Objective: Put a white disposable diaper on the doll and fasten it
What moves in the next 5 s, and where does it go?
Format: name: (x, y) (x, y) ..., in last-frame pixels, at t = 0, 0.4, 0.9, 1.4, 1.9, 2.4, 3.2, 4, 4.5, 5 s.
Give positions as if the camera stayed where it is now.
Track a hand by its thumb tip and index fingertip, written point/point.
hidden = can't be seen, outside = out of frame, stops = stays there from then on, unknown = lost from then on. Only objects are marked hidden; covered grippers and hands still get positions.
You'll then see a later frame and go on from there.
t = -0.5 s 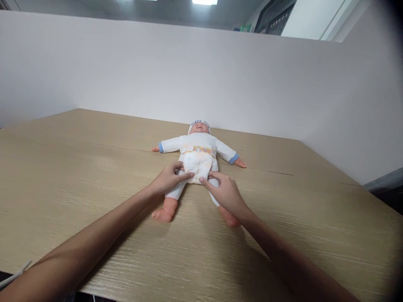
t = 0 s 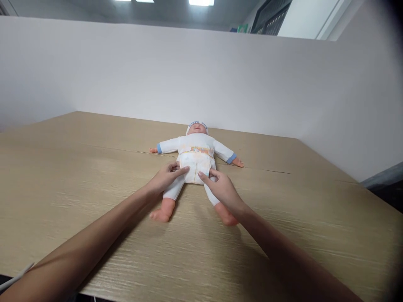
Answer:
baby doll in white outfit: (196, 154) (196, 154) (195, 154) (196, 154) (196, 154) (195, 153) (195, 156) outside outside outside
white disposable diaper: (195, 165) (195, 166) (195, 166) (195, 167) (195, 166) (194, 165) (195, 168) outside outside outside
left hand: (192, 167)/(189, 170) (193, 168)/(193, 169) (194, 177)/(191, 168) (189, 177)/(190, 167) (187, 166)/(187, 169) (187, 168)/(181, 167) (173, 147)/(165, 144) outside unknown
right hand: (198, 172)/(198, 173) (199, 170)/(197, 169) (198, 177)/(200, 169) (200, 179)/(199, 170) (202, 173)/(202, 169) (206, 174)/(211, 171) (223, 156)/(225, 149) (281, 293)/(261, 256) outside outside

